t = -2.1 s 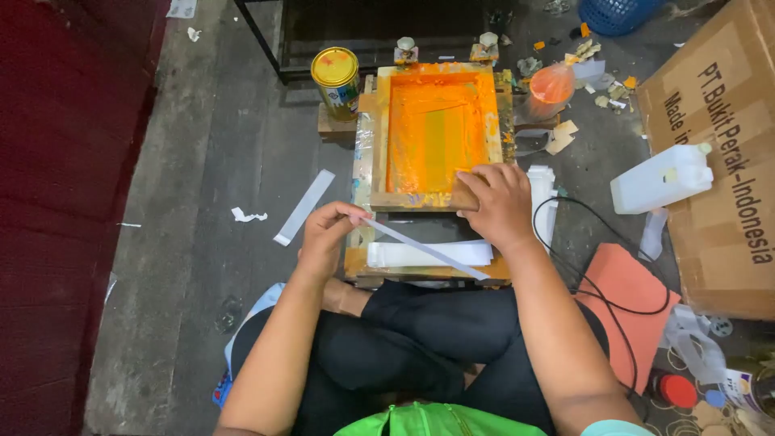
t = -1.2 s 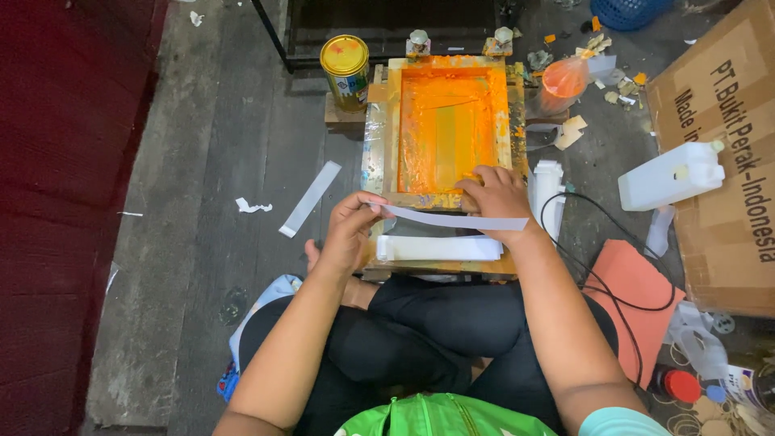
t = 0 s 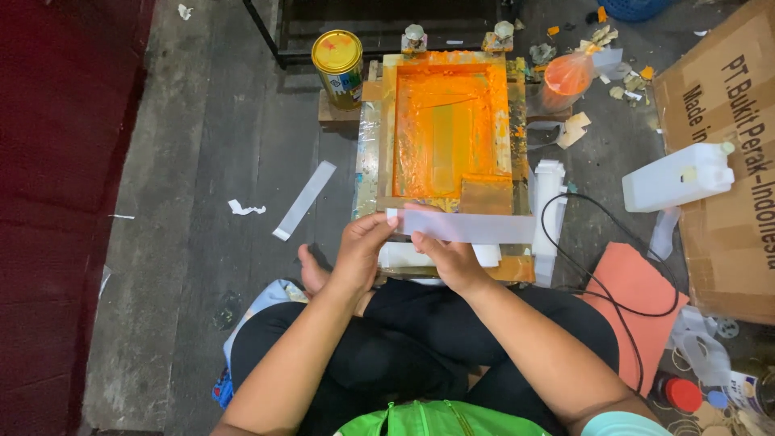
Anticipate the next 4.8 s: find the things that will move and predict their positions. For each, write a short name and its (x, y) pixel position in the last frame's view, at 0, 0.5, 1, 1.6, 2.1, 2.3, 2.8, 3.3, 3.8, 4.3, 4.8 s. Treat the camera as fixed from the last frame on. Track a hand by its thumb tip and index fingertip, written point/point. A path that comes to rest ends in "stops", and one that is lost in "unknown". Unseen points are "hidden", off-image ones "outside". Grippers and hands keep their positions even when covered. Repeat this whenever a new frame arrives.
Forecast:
translucent white plastic strip: (460, 228) (472, 228) (466, 227) (454, 226) (420, 217) (403, 213) (384, 207) (375, 203) (375, 201) (378, 210) (373, 227)
left hand: (394, 220)/(399, 217) (409, 228)/(409, 231) (395, 222)/(393, 229) (382, 217)/(378, 228) (347, 202)/(354, 211) (336, 199)/(337, 210) (318, 193)/(323, 202) (308, 190)/(315, 197) (307, 190)/(322, 174) (373, 211)/(385, 182) (410, 227)/(416, 197)
right hand: (414, 238)/(407, 214) (423, 228)/(415, 210) (428, 225)/(418, 209) (431, 223)/(421, 205) (437, 219)/(426, 204) (438, 216)/(428, 198) (440, 215)/(431, 196) (443, 216)/(431, 195) (445, 214)/(436, 195) (440, 220)/(429, 203) (425, 230)/(417, 217)

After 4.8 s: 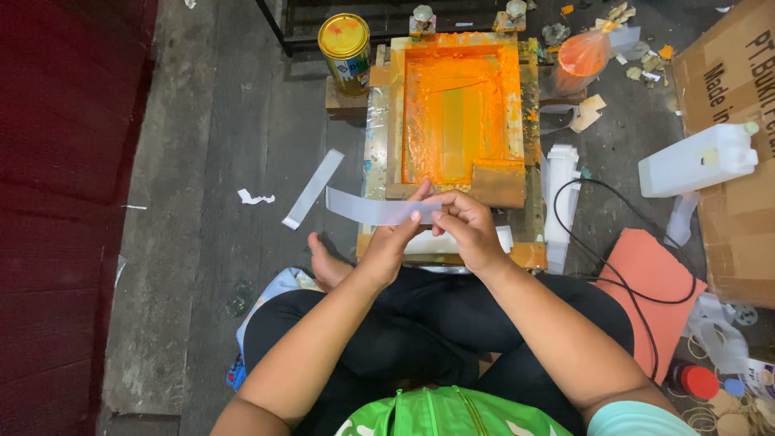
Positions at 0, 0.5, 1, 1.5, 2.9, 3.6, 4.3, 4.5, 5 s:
translucent white plastic strip: (379, 212) (377, 211) (377, 212) (382, 206) (362, 180) (401, 190) (412, 180) stops
left hand: (416, 211)/(423, 181) (415, 206)/(424, 181) (416, 207)/(427, 185) (405, 198)/(419, 181) (345, 174)/(372, 171) (356, 180)/(384, 178) (350, 177)/(364, 177) (352, 178)/(358, 175) (349, 181)/(347, 175)
right hand: (432, 215)/(423, 202) (426, 217)/(423, 212) (425, 214)/(422, 215) (436, 207)/(435, 208) (463, 186)/(467, 166) (454, 194)/(462, 165) (474, 183)/(480, 166) (474, 183)/(480, 169) (478, 182)/(480, 176)

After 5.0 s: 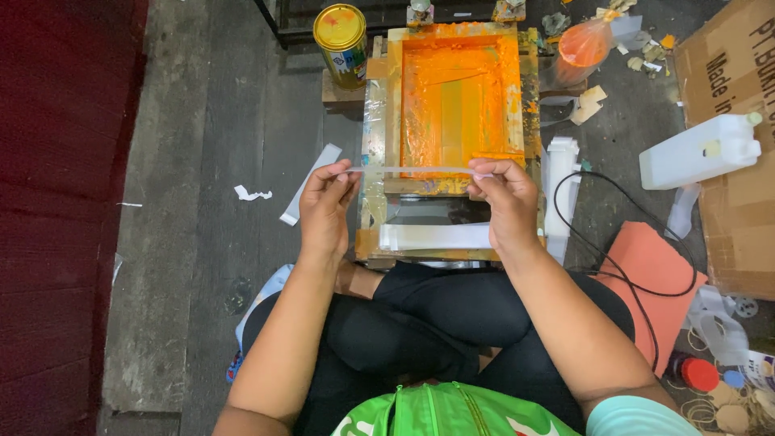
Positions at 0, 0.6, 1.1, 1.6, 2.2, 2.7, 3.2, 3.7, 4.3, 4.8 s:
translucent white plastic strip: (414, 170) (415, 169) (418, 172) (425, 172) (433, 177) (439, 179) (472, 192) (477, 202) (480, 215) (483, 215)
left hand: (345, 175)/(343, 168) (348, 181)/(346, 172) (337, 191)/(347, 164) (353, 183)/(350, 167) (361, 184)/(357, 170) (367, 184)/(362, 173) (402, 202)/(397, 188) (418, 215)/(416, 202) (425, 222)/(424, 210) (426, 220)/(425, 211)
right hand: (477, 174)/(478, 168) (486, 175)/(486, 172) (484, 175)/(485, 168) (480, 175)/(497, 149) (470, 174)/(473, 153) (458, 187)/(451, 176) (438, 202)/(432, 183) (427, 215)/(420, 194) stops

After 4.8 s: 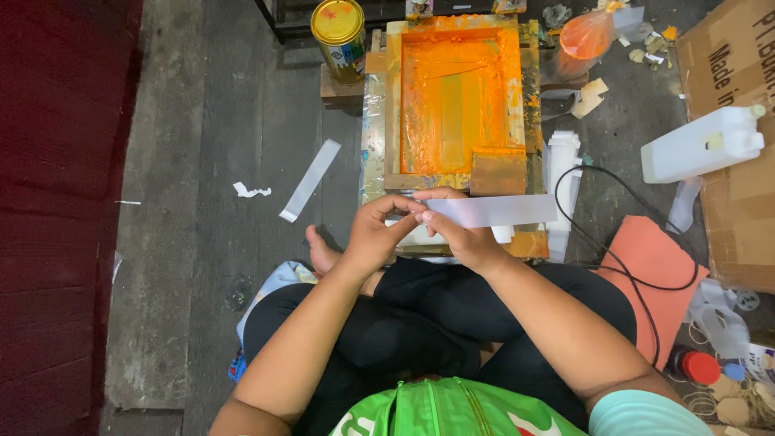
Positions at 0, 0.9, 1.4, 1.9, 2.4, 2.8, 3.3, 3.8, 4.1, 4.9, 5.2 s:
translucent white plastic strip: (483, 212) (487, 214) (474, 214) (457, 211) (436, 207) (420, 201) (406, 196) (387, 189) (379, 184) (383, 179) (386, 174)
left hand: (425, 217)/(424, 208) (410, 210)/(409, 202) (399, 205)/(398, 198) (382, 194)/(380, 189) (361, 183)/(363, 179) (351, 180)/(349, 179) (338, 178)/(333, 176) (324, 174)/(312, 172) (314, 172)/(300, 170) (315, 166)/(302, 160) (316, 167)/(307, 163)
right hand: (427, 214)/(416, 195) (429, 214)/(417, 191) (429, 212)/(419, 189) (428, 209)/(420, 187) (426, 209)/(420, 186) (428, 209)/(422, 185) (429, 209)/(422, 183) (435, 205)/(427, 182) (441, 200)/(432, 178) (453, 189)/(442, 173) (460, 181)/(451, 167)

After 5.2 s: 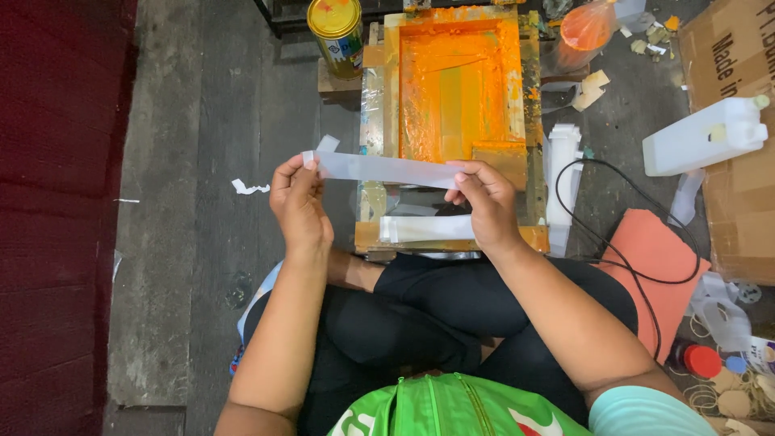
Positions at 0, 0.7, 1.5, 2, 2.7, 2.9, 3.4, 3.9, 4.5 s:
translucent white plastic strip: (384, 170) (379, 170) (359, 199) (371, 203) (369, 207) (371, 206) stops
left hand: (313, 162)/(303, 159) (332, 172)/(344, 139) (410, 198)/(416, 168) (412, 199)/(420, 171) (412, 202)/(425, 175) (412, 202)/(426, 178) (410, 201)/(425, 179) (409, 199)/(424, 179) (406, 195)/(422, 179)
right hand: (458, 176)/(449, 162) (458, 177)/(450, 162) (435, 194)/(427, 180) (426, 202)/(418, 189) (412, 209)/(407, 205) (409, 208)/(405, 207) (411, 208)/(407, 209) (417, 207)/(413, 208) (424, 202)/(424, 202)

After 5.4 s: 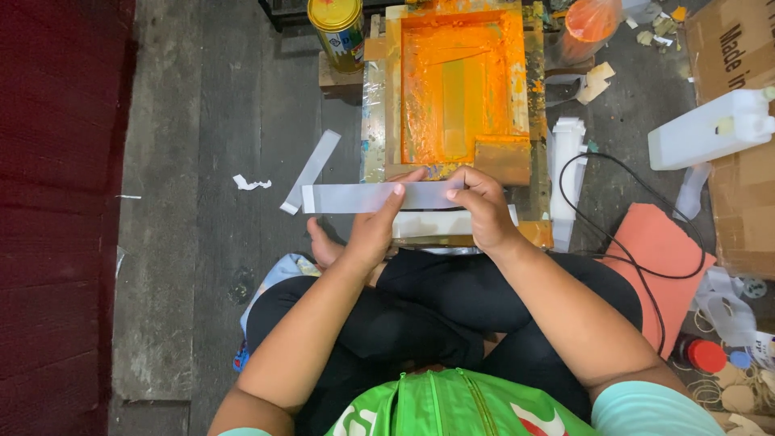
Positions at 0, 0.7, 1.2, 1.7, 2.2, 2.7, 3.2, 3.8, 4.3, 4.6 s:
translucent white plastic strip: (383, 196) (392, 190) (399, 183) (407, 178) (412, 176) (415, 169) (463, 158) (457, 164) (337, 147) (312, 138)
left hand: (403, 188)/(423, 173) (386, 178)/(406, 165) (372, 168)/(395, 158) (351, 156)/(376, 146) (340, 157)/(358, 147) (347, 158)/(353, 152) (397, 179)/(396, 180) (389, 199)/(394, 193) (285, 177)/(288, 170) (285, 184)/(289, 172)
right hand: (447, 193)/(445, 197) (460, 188)/(459, 190) (469, 183)/(467, 185) (474, 179)/(472, 181) (477, 176)/(478, 180) (479, 168)/(479, 169) (521, 133)/(523, 136) (515, 132)/(519, 132) (380, 132)/(384, 112) (342, 103)/(339, 101)

